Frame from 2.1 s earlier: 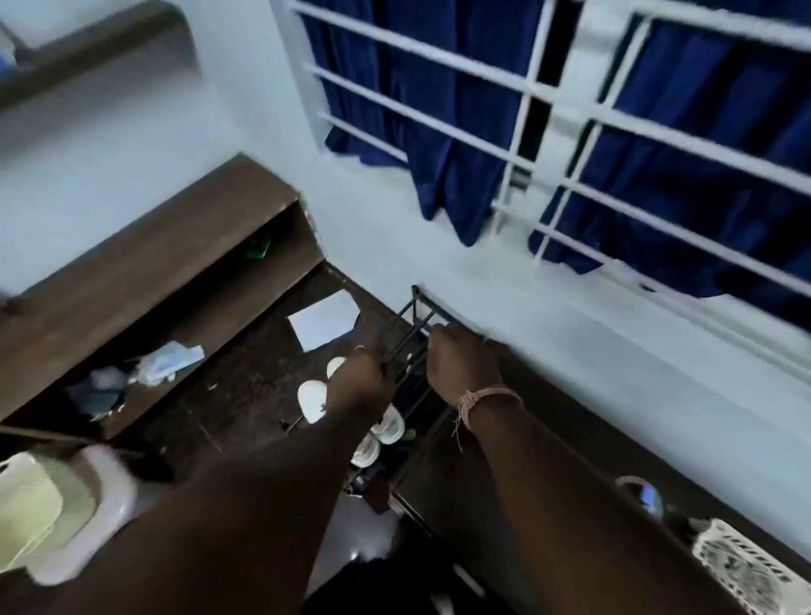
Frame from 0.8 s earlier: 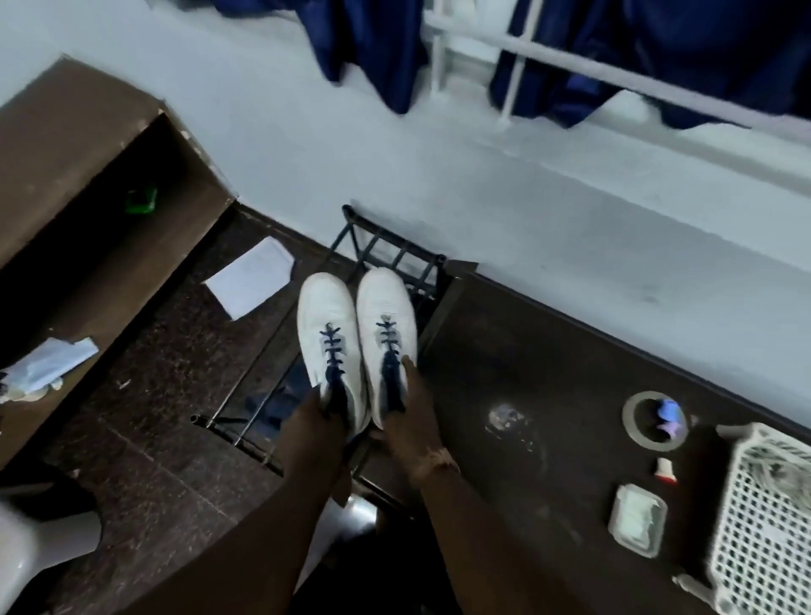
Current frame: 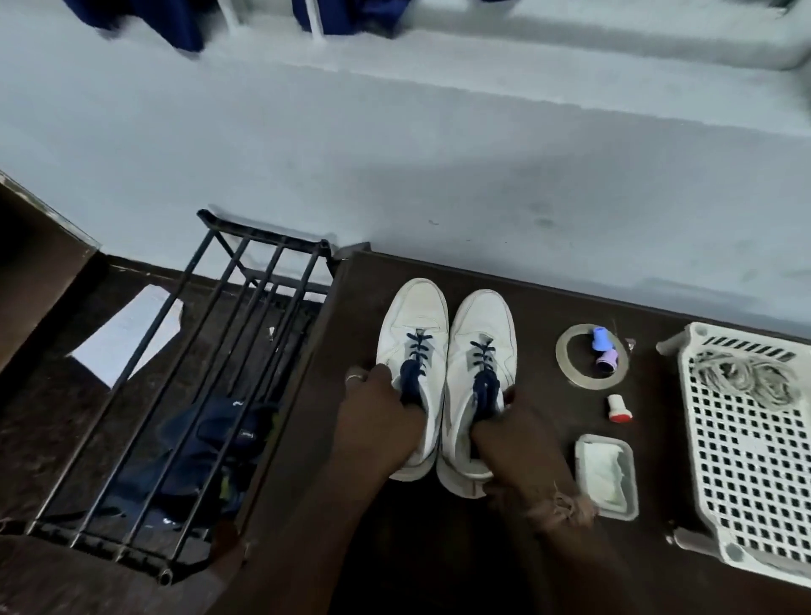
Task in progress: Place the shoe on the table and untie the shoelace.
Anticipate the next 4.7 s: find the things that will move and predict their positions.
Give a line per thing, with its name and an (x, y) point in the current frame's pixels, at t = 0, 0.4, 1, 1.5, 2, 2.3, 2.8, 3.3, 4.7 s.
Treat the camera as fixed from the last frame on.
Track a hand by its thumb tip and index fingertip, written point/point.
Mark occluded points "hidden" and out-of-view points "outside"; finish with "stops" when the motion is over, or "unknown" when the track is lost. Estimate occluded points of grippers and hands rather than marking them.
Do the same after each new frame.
white sneaker: (413, 370) (417, 423) (421, 452) (426, 467) (382, 457) (378, 472) (371, 459) stops
white sneaker: (479, 380) (483, 448) (494, 502) (507, 527) (476, 559) (471, 578) (478, 598) (477, 589) (475, 588)
blue shoelace: (484, 370) (492, 405) (495, 436) (500, 447) (482, 469) (480, 485) (482, 492) (501, 492) (483, 485)
left hand: (410, 383)/(395, 385) (408, 436)/(400, 420) (404, 446)/(387, 423) (414, 458)/(404, 436) (369, 417)/(371, 417) (359, 437)/(365, 410) (463, 519)/(467, 482) (471, 520)/(477, 481) (481, 490)/(443, 502)
right hand: (482, 424)/(499, 412) (486, 456)/(502, 434) (484, 505)/(507, 470) (485, 495)/(518, 468) (474, 530)/(482, 501) (486, 535)/(497, 523) (483, 514)/(467, 461) (531, 451)/(500, 476) (483, 519)/(502, 483)

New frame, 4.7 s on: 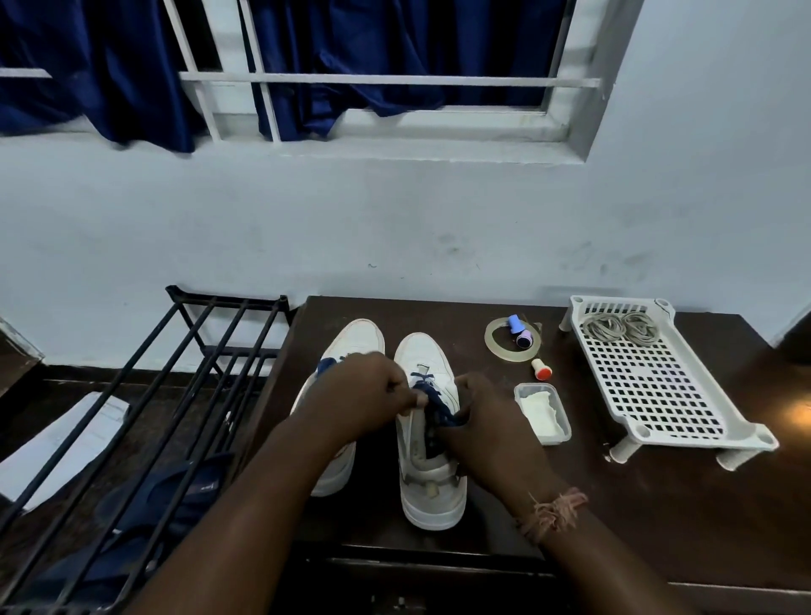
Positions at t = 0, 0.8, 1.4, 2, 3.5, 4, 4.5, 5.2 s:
white sneaker: (428, 431) (425, 432) (428, 430) (437, 431) (452, 434) (448, 438) (440, 440) (435, 437)
blue shoelace: (431, 393) (413, 389) (408, 371) (434, 382) (454, 376) (451, 384) (446, 385) (438, 377)
left hand: (429, 394)/(401, 413) (385, 306)/(379, 325) (420, 399)/(419, 407) (419, 406)/(424, 405) (451, 397)/(456, 385) (446, 403)/(452, 395) (439, 390)/(439, 394) (437, 370)/(434, 356)
right hand: (437, 426)/(447, 395) (443, 419)/(435, 402) (427, 376)/(423, 391) (447, 363)/(436, 368) (463, 405)/(450, 389) (456, 406)/(452, 400) (461, 382)/(453, 398) (452, 381)/(450, 374)

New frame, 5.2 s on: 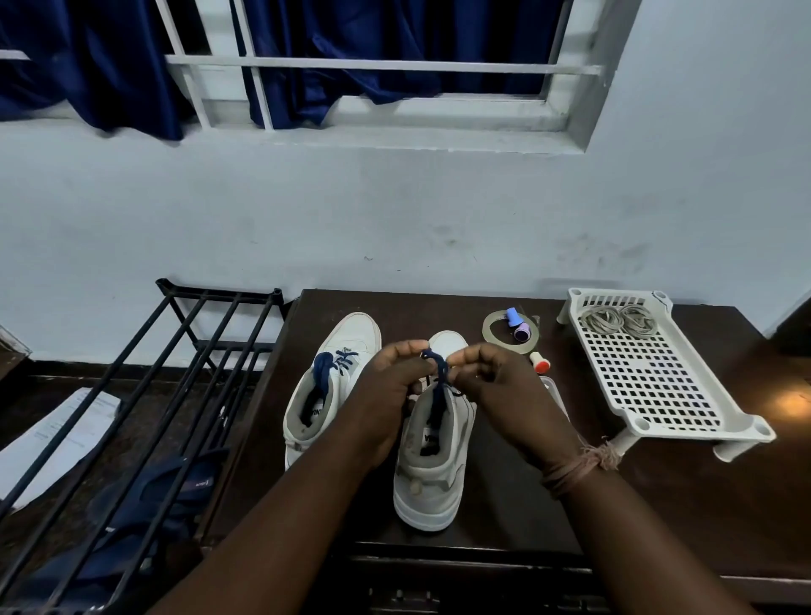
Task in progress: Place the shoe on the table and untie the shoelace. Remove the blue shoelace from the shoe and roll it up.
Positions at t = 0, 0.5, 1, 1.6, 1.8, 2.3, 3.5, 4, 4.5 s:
white sneaker: (435, 431) (445, 425) (445, 425) (445, 425) (445, 425) (445, 424) (451, 432) (454, 436) (445, 439)
blue shoelace: (437, 370) (435, 363) (442, 350) (450, 372) (449, 374) (442, 365) (440, 385) (447, 383) (448, 397)
left hand: (436, 364)/(433, 349) (429, 364)/(425, 345) (429, 341)/(415, 334) (405, 318)/(391, 292) (382, 301)/(375, 282) (460, 381)/(434, 354) (406, 373)/(409, 370) (407, 351)/(420, 356) (443, 396)/(449, 389)
right hand: (451, 374)/(449, 367) (449, 371)/(457, 383) (496, 320)/(495, 331) (633, 262)/(614, 294) (526, 293)/(518, 336) (440, 396)/(455, 377) (468, 405)/(480, 392) (467, 408)/(481, 397) (452, 400)/(473, 396)

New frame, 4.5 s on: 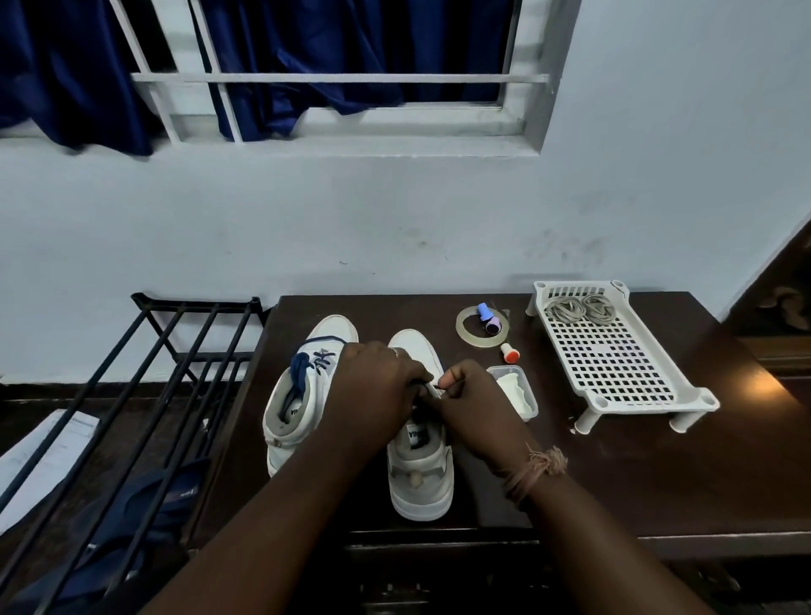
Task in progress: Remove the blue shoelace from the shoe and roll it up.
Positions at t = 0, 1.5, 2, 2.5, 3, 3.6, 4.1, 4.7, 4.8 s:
blue shoelace: (419, 388) (407, 373) (413, 380) (413, 376) (413, 375) (413, 369) (418, 371) (421, 382) (421, 383)
left hand: (415, 388)/(421, 381) (404, 379)/(394, 385) (390, 388)/(390, 390) (398, 384)/(401, 386) (396, 384)/(399, 386) (395, 383)/(400, 386) (416, 381)/(411, 384) (407, 390)/(424, 381) (422, 391)/(423, 385)
right hand: (423, 391)/(443, 386) (424, 391)/(409, 393) (417, 390)/(404, 373) (417, 389)/(412, 378) (416, 388)/(410, 375) (413, 385)/(411, 379) (424, 382)/(430, 368) (436, 384)/(437, 388) (436, 385)/(435, 388)

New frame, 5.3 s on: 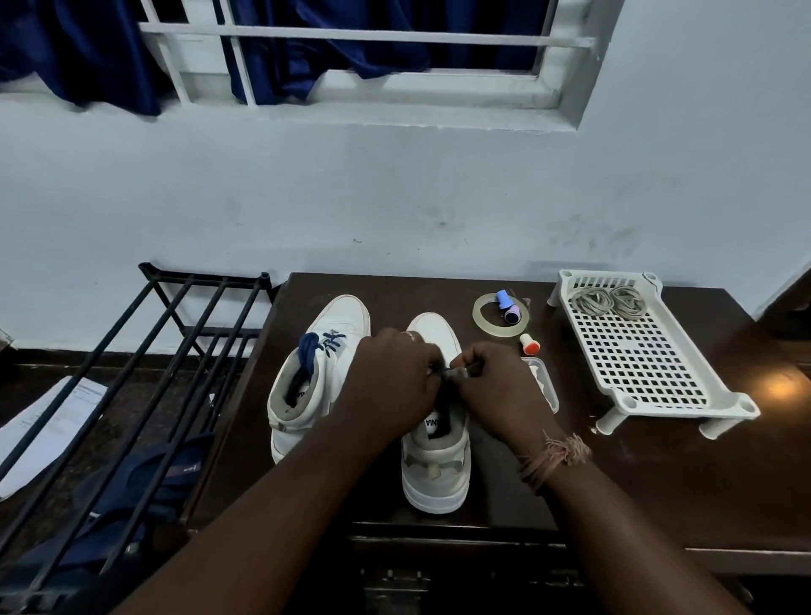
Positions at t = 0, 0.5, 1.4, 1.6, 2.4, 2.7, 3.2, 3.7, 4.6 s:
blue shoelace: (442, 373) (431, 366) (436, 357) (420, 357) (431, 360) (444, 361) (450, 357) (449, 360) (440, 358)
left hand: (438, 377)/(440, 368) (417, 324)/(415, 324) (407, 321)/(414, 323) (376, 306)/(381, 302) (421, 344)/(411, 327) (405, 369)/(408, 377) (408, 360)/(410, 367) (416, 365)/(416, 372) (420, 361)/(417, 372)
right hand: (451, 372)/(455, 373) (452, 374)/(455, 371) (458, 375)/(452, 371) (459, 376)/(451, 369) (444, 375)/(435, 374) (491, 351)/(488, 350) (499, 334)/(498, 336) (516, 335)/(514, 329) (456, 348)/(453, 361)

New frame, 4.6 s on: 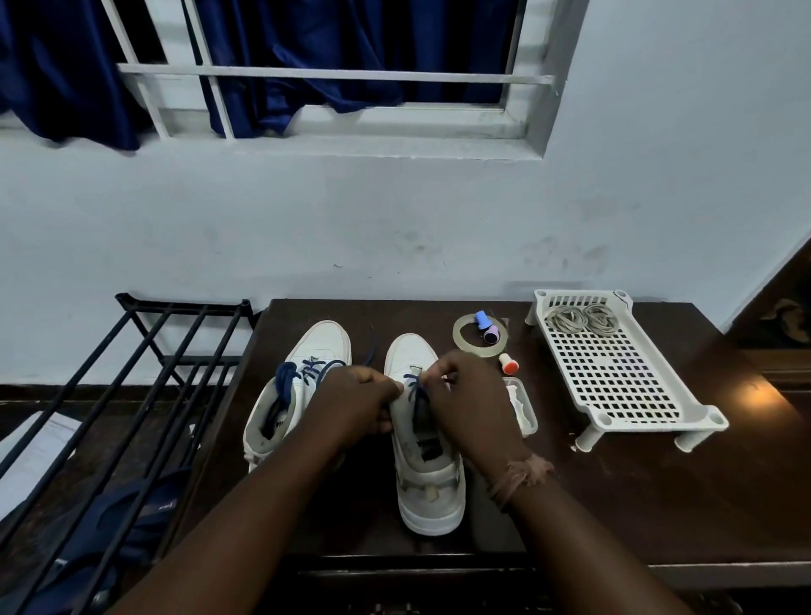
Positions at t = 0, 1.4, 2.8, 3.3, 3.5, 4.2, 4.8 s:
left hand: (397, 387)/(395, 397) (424, 396)/(420, 394) (423, 398)/(416, 389) (411, 363)/(404, 352) (414, 382)/(409, 386) (392, 364)/(387, 351) (391, 388)/(387, 402)
right hand: (431, 372)/(429, 386) (439, 394)/(441, 404) (438, 393)/(439, 402) (435, 396)/(432, 399) (434, 395)/(432, 400) (432, 402)/(419, 386) (440, 381)/(439, 368)

